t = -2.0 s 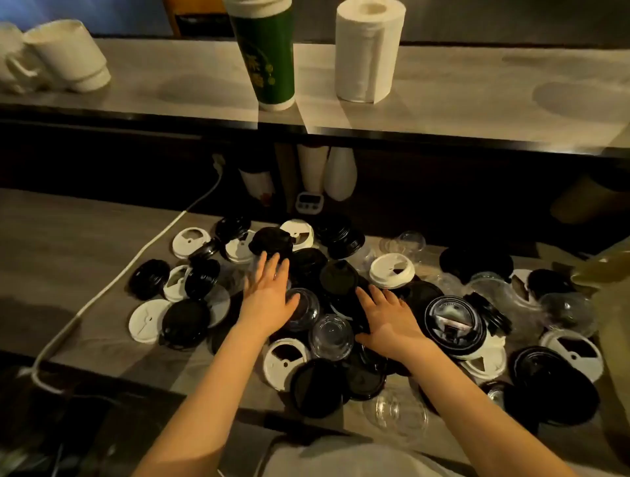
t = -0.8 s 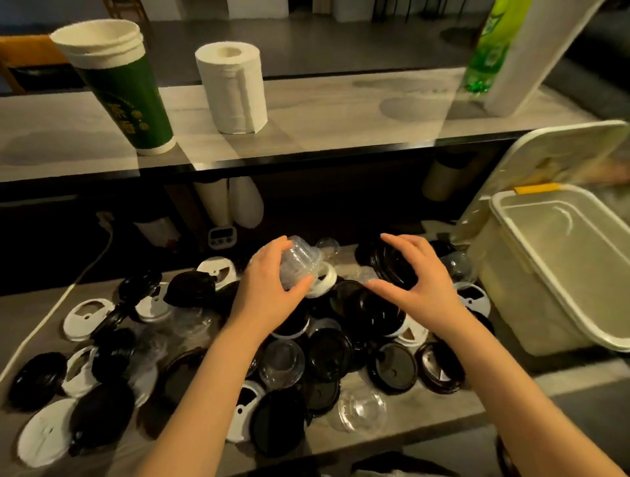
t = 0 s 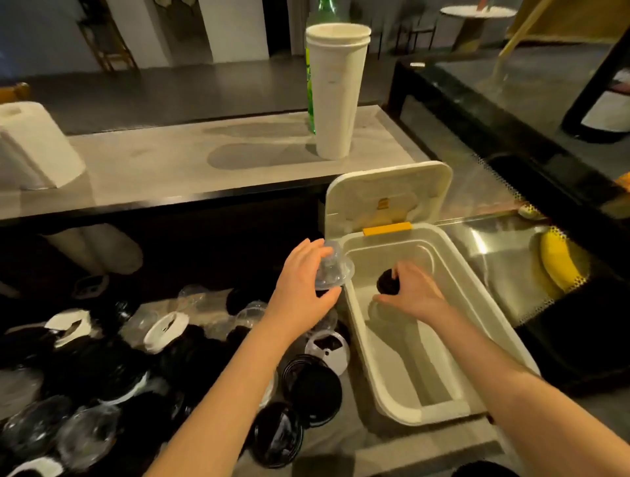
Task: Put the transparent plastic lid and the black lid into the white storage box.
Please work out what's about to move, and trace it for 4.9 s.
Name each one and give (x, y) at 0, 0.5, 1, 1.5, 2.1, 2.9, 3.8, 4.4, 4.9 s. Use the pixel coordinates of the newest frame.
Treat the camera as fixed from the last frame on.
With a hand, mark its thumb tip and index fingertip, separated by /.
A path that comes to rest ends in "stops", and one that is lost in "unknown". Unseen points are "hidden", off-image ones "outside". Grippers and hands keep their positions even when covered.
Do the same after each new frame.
transparent dome lid: (333, 266) (338, 254) (379, 260) (370, 258) (368, 260) hidden (378, 308) (372, 299) (372, 299)
black cup lid: (389, 283) (368, 288) (391, 317) (375, 302) (381, 319) (421, 271) (434, 260) (371, 287) (363, 297)
left hand: (340, 281)/(334, 244) (344, 268)/(333, 232) (384, 278)/(378, 246) (374, 273)/(368, 239) (371, 277)/(364, 243) (376, 289)/(385, 264) (372, 296)/(370, 291) (357, 282)/(349, 253) (357, 281)/(348, 253)
right hand: (374, 297)/(396, 282) (358, 303)/(372, 283) (385, 337)/(389, 306) (374, 320)/(373, 290) (395, 342)/(376, 303) (420, 288)/(417, 253) (427, 285)/(430, 243) (372, 312)/(368, 273) (369, 321)/(359, 283)

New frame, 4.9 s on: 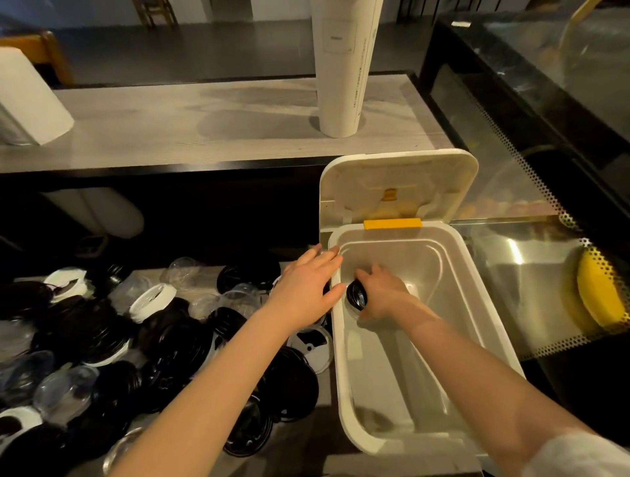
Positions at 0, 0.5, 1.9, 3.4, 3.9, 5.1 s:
black cup lid: (356, 294) (382, 318) (371, 348) stops
black lid with tab: (291, 386) (291, 386) (274, 397) (397, 293) (430, 382) (417, 398)
black sip lid: hidden hidden (224, 329) (303, 282) (354, 286) (368, 273)
left hand: (345, 280)/(342, 246) (345, 281)/(342, 246) (222, 337)/(221, 301) (311, 311)/(293, 243) (365, 312)/(344, 250) (364, 274)/(353, 241)
right hand: (359, 321)/(356, 277) (373, 348)/(382, 300) (270, 397)/(284, 337) (416, 282)/(421, 266) (417, 367)/(403, 354) (384, 256)/(381, 244)

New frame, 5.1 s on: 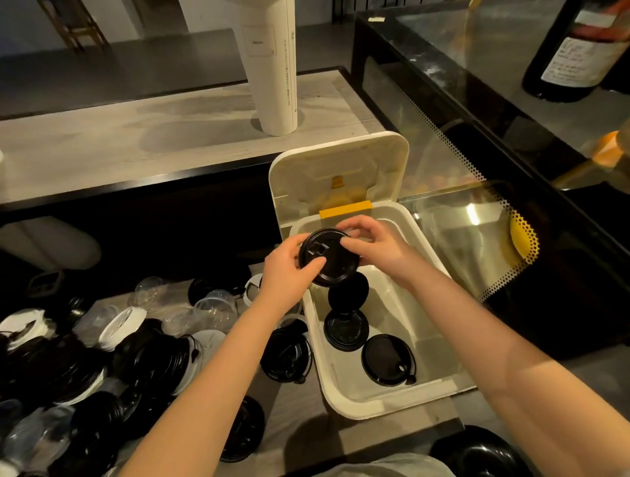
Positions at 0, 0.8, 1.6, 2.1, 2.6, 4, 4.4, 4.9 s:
black sip lid: (329, 257) (311, 250) (307, 258) (331, 258) (350, 325) stops
black cup lid: (348, 292) (357, 277) (340, 333) (347, 333) hidden hidden hidden hidden
black lid with tab: (286, 354) (286, 354) (286, 354) (286, 354) (286, 354) (286, 354) (280, 355) (236, 300)
black sip lid: hidden hidden hidden hidden hidden (162, 365) (169, 359) (169, 300)
left hand: (325, 258)/(311, 230) (306, 251)/(291, 230) (303, 259)/(289, 240) (324, 245)/(317, 230) (319, 284)/(306, 248) (172, 344)/(154, 309) (171, 383)/(162, 329) (182, 323)/(159, 262)
right hand: (340, 238)/(336, 228) (368, 275)/(364, 269) (353, 353)/(337, 323) (339, 242)/(336, 219) (348, 317)/(352, 302) (249, 334)/(249, 306) (277, 382)/(269, 329) (217, 331)/(237, 265)

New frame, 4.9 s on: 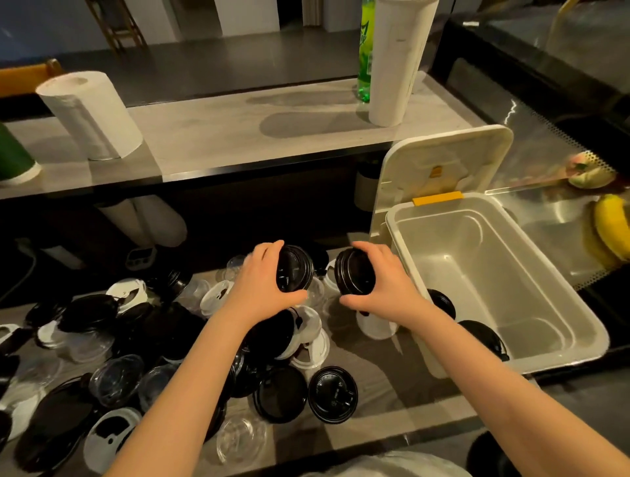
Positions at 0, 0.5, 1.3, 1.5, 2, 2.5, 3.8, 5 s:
black lid with tab: (354, 271) (457, 225) (478, 344) (478, 348) (475, 341) stops
black cup lid: hidden hidden hidden hidden (463, 279) (423, 312) (458, 300) hidden
black sip lid: (293, 269) (382, 238) (440, 243) (443, 246) (437, 243) (414, 241) (459, 247) (439, 306)
left hand: (306, 289)/(282, 235) (395, 262)/(367, 200) (446, 265)/(420, 211) (449, 269)/(424, 215) (443, 265)/(418, 212) (424, 262)/(393, 210) (454, 267)/(435, 208) (405, 259)/(387, 225)
right hand: (339, 298)/(352, 241) (437, 247)/(452, 199) (493, 346)/(457, 306) (497, 362)/(450, 315) (462, 306)/(452, 257) (435, 335)/(418, 292) (462, 245)/(462, 231) (431, 260)/(436, 253)

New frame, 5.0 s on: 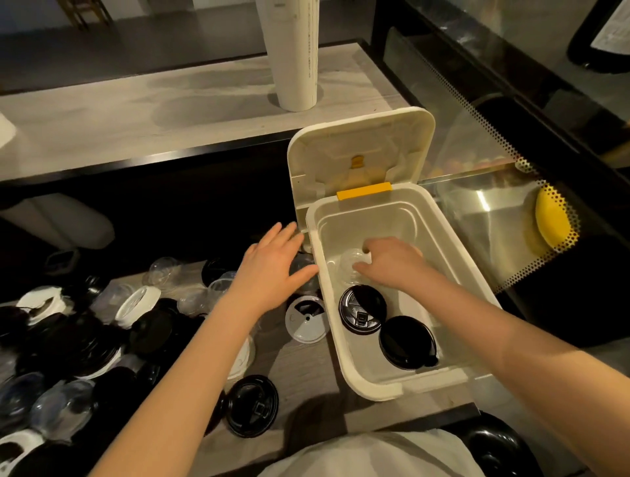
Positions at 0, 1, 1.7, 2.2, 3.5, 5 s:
black lid with tab: hidden (182, 339) (199, 258) (318, 244) (382, 233) (419, 342)
white sip lid: (307, 319) (293, 320) (298, 235) (383, 258) (391, 285) (391, 285)
left hand: (317, 262)/(303, 224) (198, 363)/(196, 309) (243, 274)/(214, 213) (336, 265)/(313, 205) (382, 262)/(368, 179) (363, 314)/(369, 290)
right hand: (354, 260)/(365, 251) (297, 334)/(300, 295) (277, 256)/(307, 196) (370, 280)/(386, 236) (366, 225)/(366, 208) (413, 340)/(405, 317)

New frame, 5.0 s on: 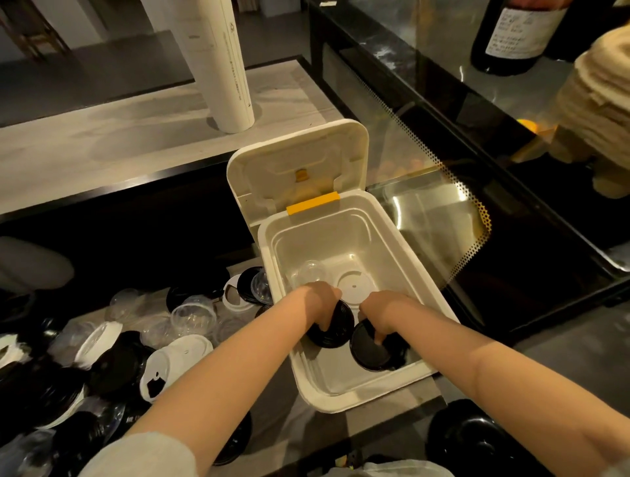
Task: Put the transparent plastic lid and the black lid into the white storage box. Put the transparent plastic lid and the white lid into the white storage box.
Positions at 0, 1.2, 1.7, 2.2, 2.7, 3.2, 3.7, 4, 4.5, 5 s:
black lid with tab: (379, 344) (349, 354) stops
black cup lid: (332, 325) (316, 326) (316, 326) hidden hidden hidden hidden hidden hidden hidden
transparent dome lid: (194, 319) (194, 319) (194, 319) (162, 294) (85, 300) (65, 321) (47, 327) (17, 350) (26, 337) outside
transparent dome lid: (228, 336) (228, 336) (228, 336) (228, 336) (228, 336) (171, 321) (76, 296) (22, 333) (19, 327) outside
black cup lid: hidden hidden hidden hidden (103, 325) (103, 325) (99, 327) (97, 329) (92, 332) (73, 340)
left hand: (326, 323)/(333, 298) (187, 271)/(173, 237) (137, 338)/(126, 307) (118, 301)/(118, 286) (75, 301)/(86, 296) (62, 323)/(58, 329) (36, 339)/(63, 304) outside/(51, 298) (12, 349)/(28, 306) outside/(5, 344)
right hand: (378, 342)/(370, 320) (228, 261)/(227, 238) (182, 327)/(189, 287) (158, 297)/(174, 280) (89, 331)/(69, 282) (231, 353)/(214, 327) (81, 304)/(79, 259) (41, 346)/(15, 301) (112, 333)/(117, 297) (140, 401)/(148, 334)

